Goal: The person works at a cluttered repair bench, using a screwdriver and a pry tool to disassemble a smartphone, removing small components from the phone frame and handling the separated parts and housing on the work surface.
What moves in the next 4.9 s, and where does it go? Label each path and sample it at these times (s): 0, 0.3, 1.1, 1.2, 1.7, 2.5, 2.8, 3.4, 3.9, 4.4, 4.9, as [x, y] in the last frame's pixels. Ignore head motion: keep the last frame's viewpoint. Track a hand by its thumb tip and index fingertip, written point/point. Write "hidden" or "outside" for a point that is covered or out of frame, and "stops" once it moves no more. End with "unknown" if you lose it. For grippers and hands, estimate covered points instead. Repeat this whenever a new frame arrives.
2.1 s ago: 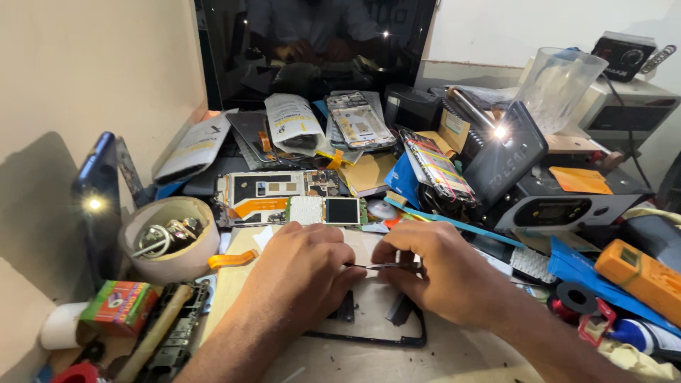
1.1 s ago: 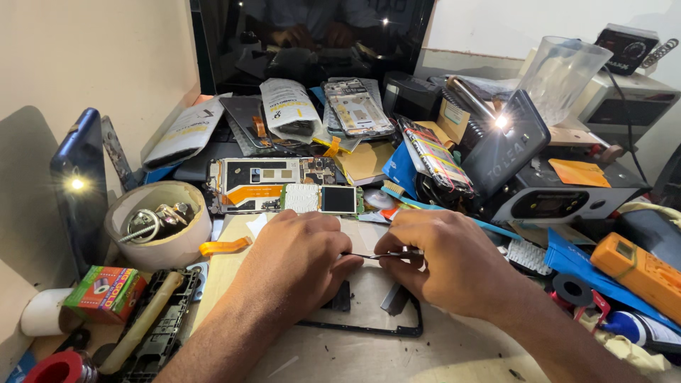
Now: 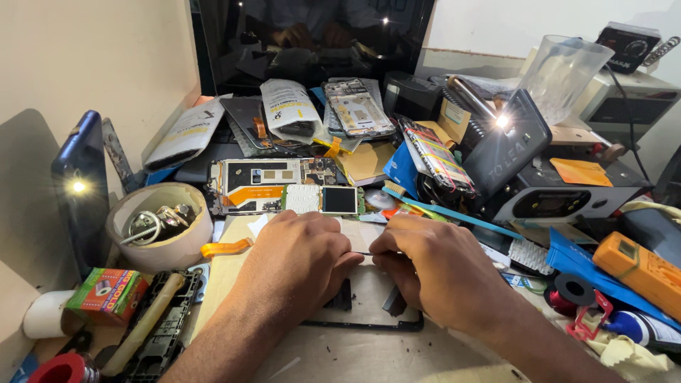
black phone frame: [356, 294] [357, 287] [357, 279] [356, 277] [357, 275] [356, 267] [355, 266] [356, 262] [356, 261] [358, 266] [360, 270]
left hand: [357, 264]/[332, 268] [358, 258]/[331, 264] [358, 250]/[330, 254] [360, 248]/[332, 253] [361, 244]/[332, 249] [356, 237]/[329, 243] [356, 235]/[331, 241] [356, 231]/[340, 231] [353, 232]/[337, 235] [355, 238]/[339, 246] [354, 240]/[339, 250]
right hand: [385, 264]/[377, 253] [385, 260]/[378, 248] [386, 249]/[378, 237] [386, 249]/[376, 236] [387, 248]/[387, 236] [384, 242]/[384, 222] [383, 240]/[382, 215] [384, 234]/[389, 220] [386, 236]/[387, 219] [393, 241]/[395, 224] [394, 245]/[395, 228]

